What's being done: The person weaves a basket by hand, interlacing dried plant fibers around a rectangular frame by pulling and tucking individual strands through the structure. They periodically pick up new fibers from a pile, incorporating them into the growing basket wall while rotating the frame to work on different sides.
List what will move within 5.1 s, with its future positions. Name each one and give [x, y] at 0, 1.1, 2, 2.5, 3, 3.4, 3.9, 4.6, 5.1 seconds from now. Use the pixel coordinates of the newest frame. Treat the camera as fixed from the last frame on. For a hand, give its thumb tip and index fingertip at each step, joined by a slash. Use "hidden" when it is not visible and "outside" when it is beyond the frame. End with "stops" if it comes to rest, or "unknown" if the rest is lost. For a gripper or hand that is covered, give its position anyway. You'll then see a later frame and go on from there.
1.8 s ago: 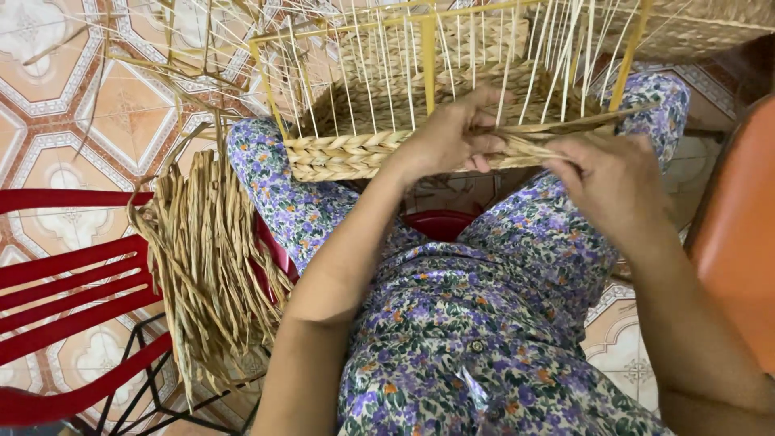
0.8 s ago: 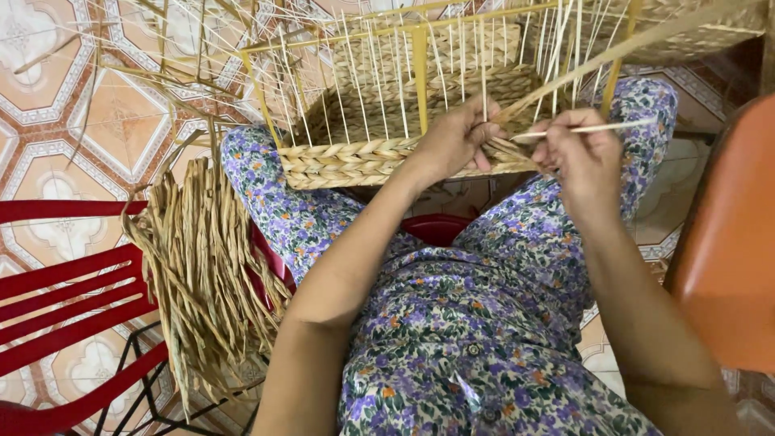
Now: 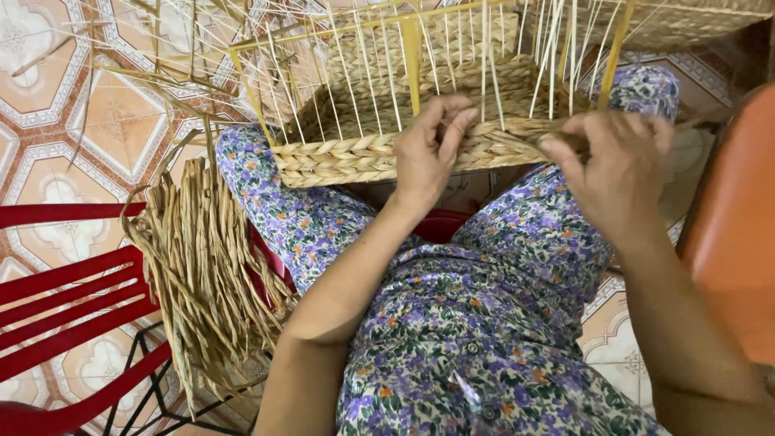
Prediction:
rectangular woven basket with yellow frame: [426, 99] [431, 98] [451, 100] [442, 101] [431, 102] [419, 103] [436, 101] stops
long dried plant fiber strand: hidden hidden hidden hidden [189, 225] [327, 224] [695, 130] [682, 131] [674, 125]
left hand: [479, 119]/[480, 100] [516, 128]/[513, 115] [504, 137]/[506, 98] [188, 209]/[181, 208] [183, 199]/[181, 195] [400, 197]/[398, 174] [472, 160]/[479, 144] [514, 139]/[510, 131] [517, 130]/[509, 119]
right hand: [543, 146]/[570, 137] [546, 119]/[543, 107] [590, 145]/[596, 139] unknown

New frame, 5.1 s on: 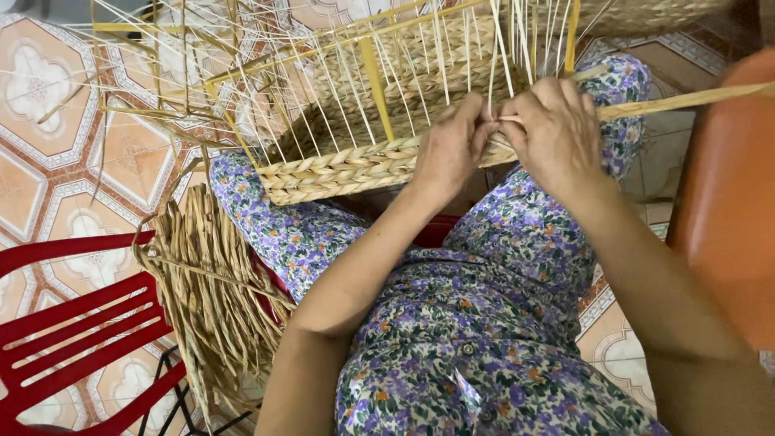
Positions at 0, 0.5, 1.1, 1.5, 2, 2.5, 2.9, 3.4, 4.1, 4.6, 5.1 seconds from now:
long dried plant fiber strand: [648, 107] [660, 92] [657, 97] [636, 87] [614, 98] [602, 123] [606, 44] [605, 43] [594, 107] [608, 106] [616, 120]
left hand: [492, 126]/[482, 116] [516, 124]/[515, 121] [508, 124]/[505, 113] [518, 111]/[519, 114] [506, 105]/[505, 93] [534, 133]/[539, 94] [533, 106]/[522, 98] [537, 105]/[539, 97] [520, 88]/[524, 64] [547, 93]/[550, 91] [557, 97]/[542, 91]
right hand: [503, 129]/[518, 120] [550, 128]/[555, 119] [531, 75]/[531, 69] [596, 92]/[587, 72] [599, 109]/[612, 101] [588, 138]/[591, 119] [563, 112]/[565, 109] [607, 81]/[602, 80] [569, 112]/[580, 109] [574, 160]/[592, 144] [634, 77]/[643, 68]

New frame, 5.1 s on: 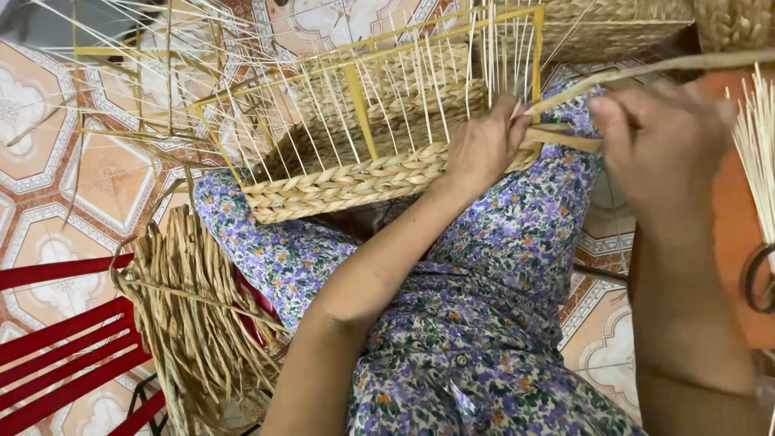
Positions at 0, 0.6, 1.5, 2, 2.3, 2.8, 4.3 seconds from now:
rectangular woven basket with yellow frame: [381, 119] [374, 128] [383, 119] [383, 119] [383, 120] [379, 119] [393, 136]
long dried plant fiber strand: [581, 143] [552, 147] [559, 141] [555, 141] [557, 120] [566, 94] [423, 206]
left hand: [528, 121]/[515, 115] [521, 124]/[512, 114] [516, 122]/[522, 107] [530, 138]/[532, 102] [521, 141]/[532, 119] [540, 98]/[540, 71] [279, 219]/[269, 210]
right hand: [593, 105]/[600, 97] [537, 99]/[532, 76] [610, 75]/[603, 80] [559, 142]/[566, 121] [564, 118]/[564, 110] [582, 95]/[579, 87] [511, 185]/[550, 138]

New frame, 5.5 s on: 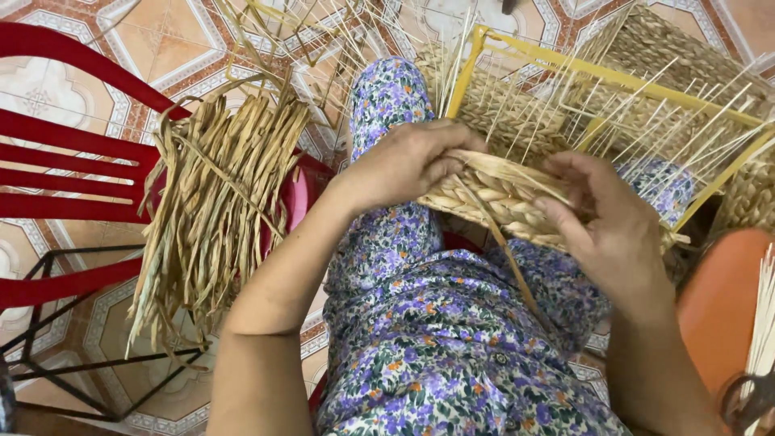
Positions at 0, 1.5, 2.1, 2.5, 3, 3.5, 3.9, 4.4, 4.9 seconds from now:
long dried plant fiber strand: [533, 182] [582, 187] [535, 234] [552, 223] [615, 143] [622, 171] [579, 201] [566, 204] [544, 211]
left hand: [461, 163]/[474, 147] [486, 144]/[487, 136] [453, 140]/[451, 131] [492, 154]/[488, 152] [486, 169]/[481, 158] [490, 165]/[487, 165] [514, 168]/[520, 166] [489, 156]/[495, 130] [511, 179]/[500, 169]
right hand: [539, 201]/[555, 159] [513, 179]/[511, 167] [551, 209]/[564, 198] [574, 246]/[573, 223] [529, 175]/[519, 157] [591, 195]/[570, 184] [593, 218]/[605, 204] [535, 260]/[550, 240] [562, 210]/[561, 198]

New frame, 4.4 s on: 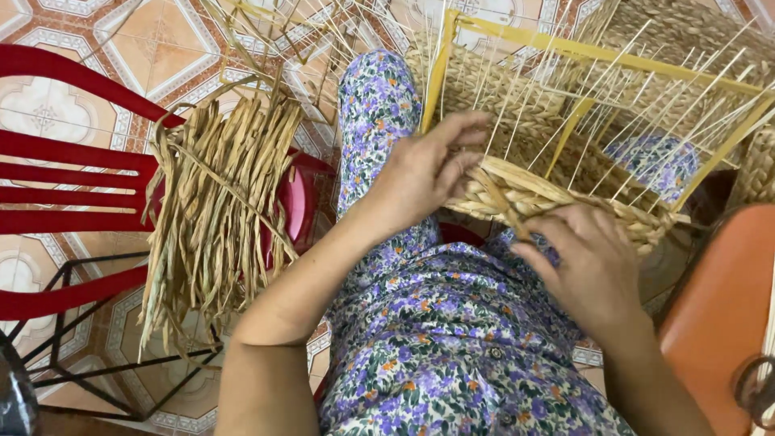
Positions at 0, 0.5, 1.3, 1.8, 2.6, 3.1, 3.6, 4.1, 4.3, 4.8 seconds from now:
rectangular woven basket with yellow frame: [563, 136] [561, 145] [586, 156] [590, 156] [587, 156] [598, 157] [587, 156] [573, 155] stops
long dried plant fiber strand: [551, 190] [531, 198] [570, 252] [592, 261] [560, 239] [575, 190] [636, 209] [650, 196] [619, 207] [587, 218]
left hand: [471, 146]/[477, 120] [498, 168]/[486, 159] [529, 187]/[541, 174] [512, 189]/[523, 159] [524, 158]/[515, 157] [531, 177]/[522, 169] [533, 180]/[527, 173] [529, 179]/[530, 168] [528, 181]/[530, 177] [528, 161]/[524, 162]
right hand: [525, 248]/[539, 227] [547, 196]/[545, 183] [591, 200]/[612, 166] [601, 194]/[615, 194] [559, 267]/[573, 248] [587, 215]/[594, 195] [560, 166]/[559, 165] [649, 219]/[623, 185] [644, 212]/[658, 178] [611, 234]/[620, 234]

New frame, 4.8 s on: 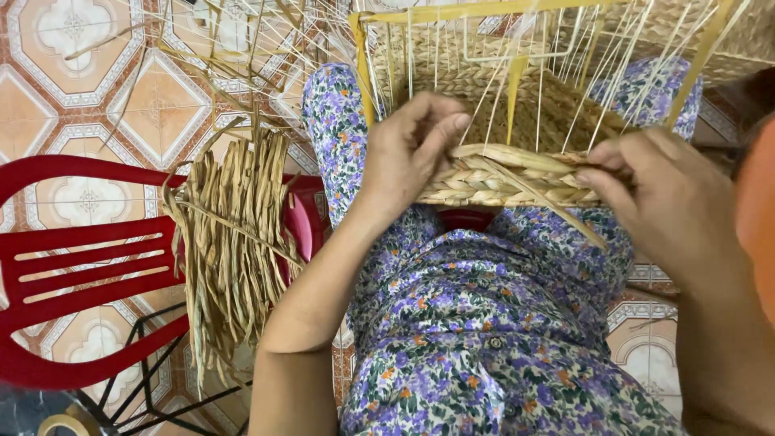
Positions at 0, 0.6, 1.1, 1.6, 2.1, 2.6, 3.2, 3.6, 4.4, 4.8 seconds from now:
long dried plant fiber strand: [557, 166] [562, 164] [556, 161] [552, 160] hidden hidden [549, 192] [542, 187] [540, 194] [671, 83]
left hand: [466, 130]/[468, 131] [482, 152]/[479, 139] [465, 138]/[466, 133] [488, 133]/[485, 101] [506, 174]/[485, 168] [486, 142]/[480, 134] [492, 135]/[493, 132] [490, 131]/[490, 132] [500, 177]/[525, 140] [522, 143]/[513, 132]
right hand: [582, 177]/[596, 173] [556, 219]/[550, 201] [542, 217]/[540, 206] [539, 232]/[537, 214] [511, 111]/[517, 101] [526, 133]/[517, 108] [547, 123]/[552, 100] [512, 114]/[512, 78] [567, 218]/[580, 199] [574, 179]/[579, 163]

